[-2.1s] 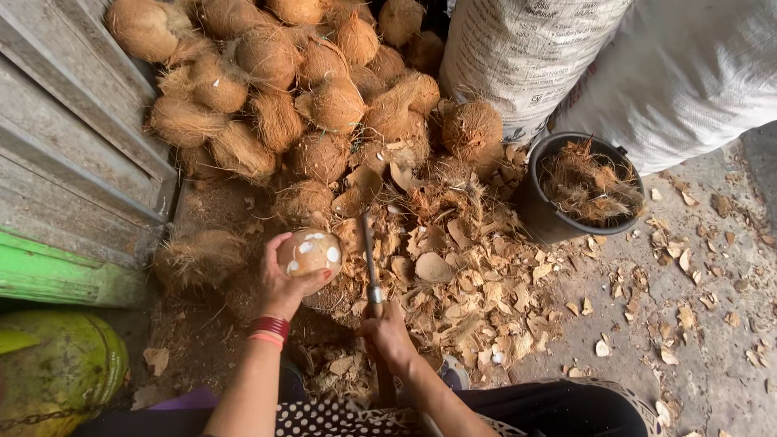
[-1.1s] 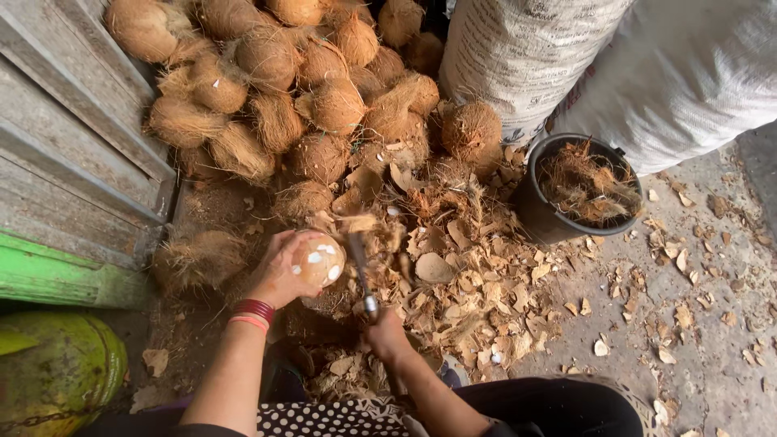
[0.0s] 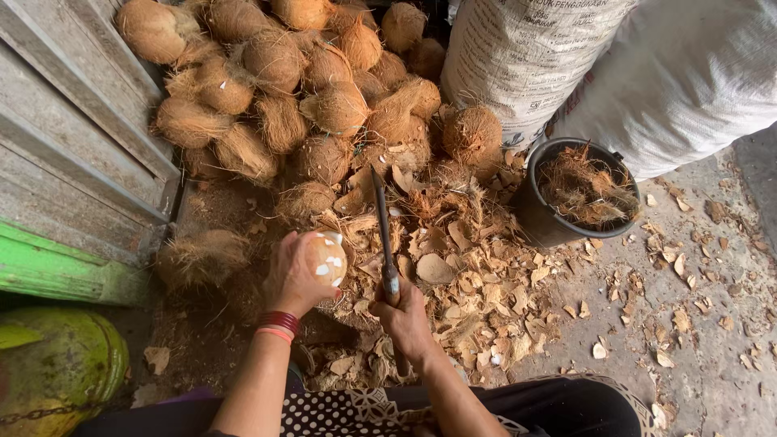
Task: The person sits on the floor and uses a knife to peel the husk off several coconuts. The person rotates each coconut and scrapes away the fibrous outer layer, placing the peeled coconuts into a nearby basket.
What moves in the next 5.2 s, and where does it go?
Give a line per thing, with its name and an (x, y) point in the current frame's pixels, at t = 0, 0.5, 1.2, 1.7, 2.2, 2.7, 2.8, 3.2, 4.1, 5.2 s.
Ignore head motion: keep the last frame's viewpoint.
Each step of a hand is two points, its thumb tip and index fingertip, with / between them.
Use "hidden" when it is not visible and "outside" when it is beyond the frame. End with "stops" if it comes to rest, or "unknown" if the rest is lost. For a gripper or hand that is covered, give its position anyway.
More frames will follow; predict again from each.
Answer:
cleaver with wooden handle: (388, 265) (374, 273) (412, 245) (419, 260) (501, 249) (562, 411) outside outside outside outside
peeled coconut with white patches: (318, 260) (289, 263) outside hidden hidden hidden hidden hidden hidden hidden
coconut shell piece with white flesh: hidden (327, 241) (327, 241) (327, 241) (332, 250) (342, 303) (341, 349) (315, 427) outside outside
left hand: (333, 295)/(314, 235) (304, 295)/(262, 240) outside (96, 328)/outside (333, 250)/(329, 239) (291, 295)/(334, 248) (256, 342)/(326, 278) (165, 399)/(314, 306) (296, 402)/(329, 344) (302, 391)/(335, 391)
right hand: (377, 304)/(383, 302) (369, 313)/(372, 307) (396, 285)/(397, 277) (398, 293)/(398, 275) (509, 251)/(484, 260) outside/(528, 409) outside outside outside/(359, 416) outside/(355, 405)

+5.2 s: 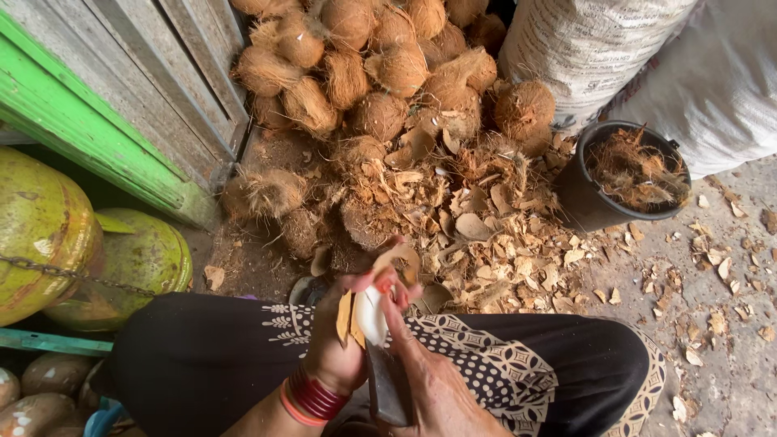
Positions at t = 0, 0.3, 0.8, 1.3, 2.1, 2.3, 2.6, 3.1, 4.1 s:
cleaver with wooden handle: (387, 388) (386, 386) (390, 375) (393, 362) (398, 340) (401, 336) (395, 341) (395, 355) (478, 304)
coconut shell piece with white flesh: (370, 312) (368, 313) (381, 308) (370, 298) (378, 279) (380, 277) (386, 279) (388, 296) hidden
left hand: (354, 270)/(380, 275) (356, 298)/(379, 279) (359, 285)/(380, 270) (353, 273)/(370, 252) (352, 268)/(363, 239) (354, 263)/(366, 237) (363, 260)/(380, 244) (381, 300)/(379, 283) (389, 233)/(402, 218)
right hand: (384, 407)/(394, 294) (379, 406)/(398, 295) (384, 398)/(401, 284) (386, 390)/(387, 291) (400, 372)/(388, 280) (402, 368)/(386, 281) (403, 373)/(392, 281) (400, 382)/(397, 282) (463, 288)/(434, 254)

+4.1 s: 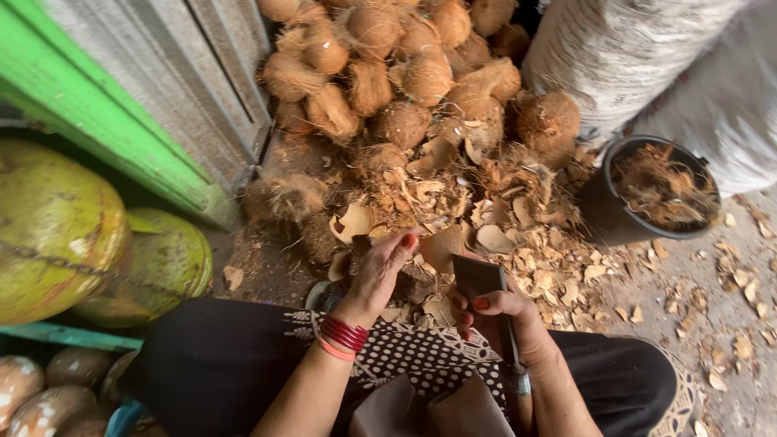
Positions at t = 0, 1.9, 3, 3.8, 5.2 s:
cleaver with wooden handle: (495, 318) hidden (437, 251) (430, 267) (421, 261)
brown fibrous coconut: (548, 121) (548, 121) (559, 120) (359, 235) (356, 234)
left hand: (406, 242)/(419, 226) (429, 133)/(402, 100) (408, 158)/(396, 133) (368, 257)/(324, 210) (374, 251)/(335, 197)

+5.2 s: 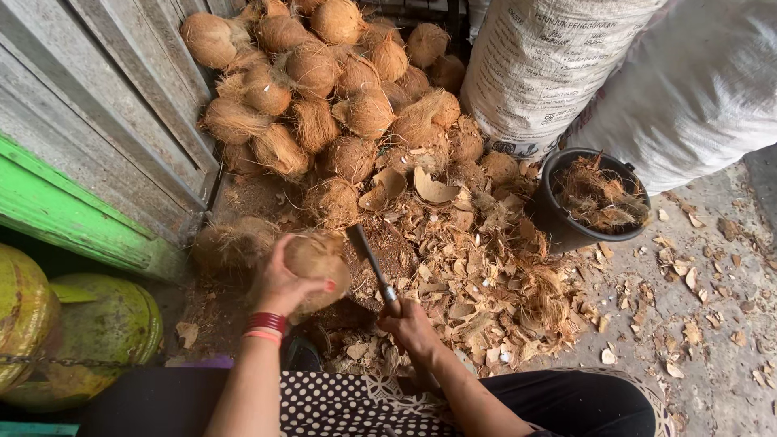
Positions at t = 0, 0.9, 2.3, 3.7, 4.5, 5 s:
cleaver with wooden handle: (385, 288) (483, 278) (402, 311) (419, 281) (401, 299) (438, 283)
brown fibrous coconut: (311, 269) (339, 281) (333, 268) (339, 282) (348, 286) (337, 282)
left hand: (332, 285)/(288, 232) (365, 311)/(325, 247) (359, 308)/(326, 240) (363, 288)/(327, 243) (374, 306)/(326, 249) (342, 294)/(319, 247)
right hand: (382, 323)/(382, 322) (418, 323)/(416, 328) (399, 345)/(398, 342) (410, 315)/(411, 313) (403, 320)/(402, 320) (409, 316)/(404, 327)

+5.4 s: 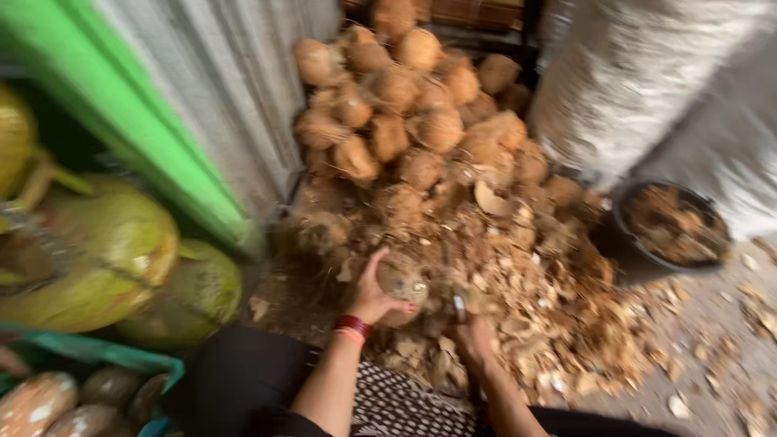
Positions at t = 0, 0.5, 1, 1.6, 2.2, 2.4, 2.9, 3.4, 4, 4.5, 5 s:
cleaver with wooden handle: (458, 300) (490, 257) (490, 257) (490, 257) (490, 257) (490, 257) (490, 257) (487, 253) (469, 267) (458, 297) (442, 298)
brown fibrous coconut: (397, 286) (405, 275) (397, 257) (394, 255) (410, 267) (404, 267) (409, 262) (413, 258) (390, 266) (385, 268) (394, 270)
left hand: (413, 309)/(387, 248) (418, 281)/(389, 235) (411, 255)/(384, 228) (410, 282)/(385, 227) (429, 270)/(409, 240) (423, 245)/(400, 232) (422, 235)/(397, 220) (439, 250)/(406, 212) (407, 290)/(370, 243) (398, 288)/(374, 237) (406, 301)/(382, 239)
right hand: (449, 324)/(450, 320) (456, 295)/(470, 260) (408, 315)/(414, 279) (410, 285)/(417, 249) (430, 310)/(440, 319) (437, 353)/(439, 353) (455, 367)/(461, 376) (492, 287)/(486, 257) (459, 300)/(458, 296) (445, 318)/(443, 320) (433, 333)/(430, 327)

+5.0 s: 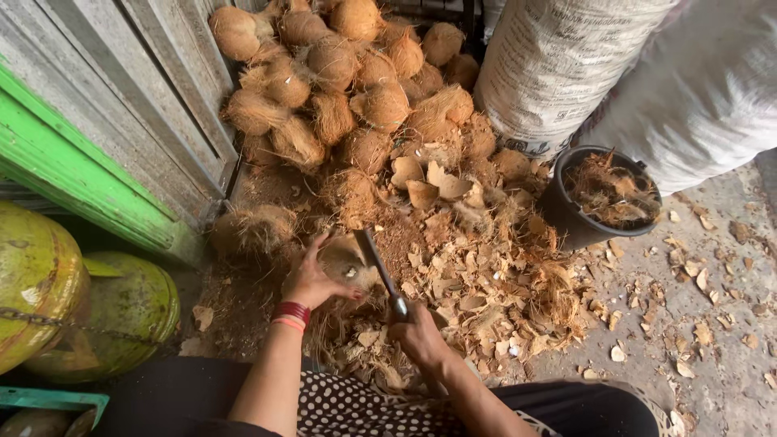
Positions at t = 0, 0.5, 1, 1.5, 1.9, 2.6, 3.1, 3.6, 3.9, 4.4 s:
cleaver with wooden handle: (392, 295) (385, 289) (395, 286) (382, 284) (402, 296) (422, 254) (440, 277) (388, 277) (401, 288) (386, 276)
brown fibrous coconut: (345, 265) (347, 265) (348, 254) (345, 260) (344, 259) (350, 259) (355, 254) (355, 255) (357, 252) (332, 260)
left hand: (360, 296)/(328, 232) (363, 297)/(335, 229) (361, 292)/(335, 228) (359, 293)/(333, 227) (356, 293)/(334, 228) (356, 298)/(342, 229) (358, 293)/(343, 227) (367, 286)/(346, 222) (366, 285)/(345, 224) (350, 290)/(320, 231)
right hand: (391, 326)/(387, 320) (388, 320)/(386, 320) (393, 316)/(391, 314) (383, 322)/(378, 315) (390, 317)/(393, 311) (399, 313)/(409, 315) (397, 318)/(404, 320) (393, 329)/(389, 320) (393, 318)/(388, 318) (385, 320)/(388, 312)

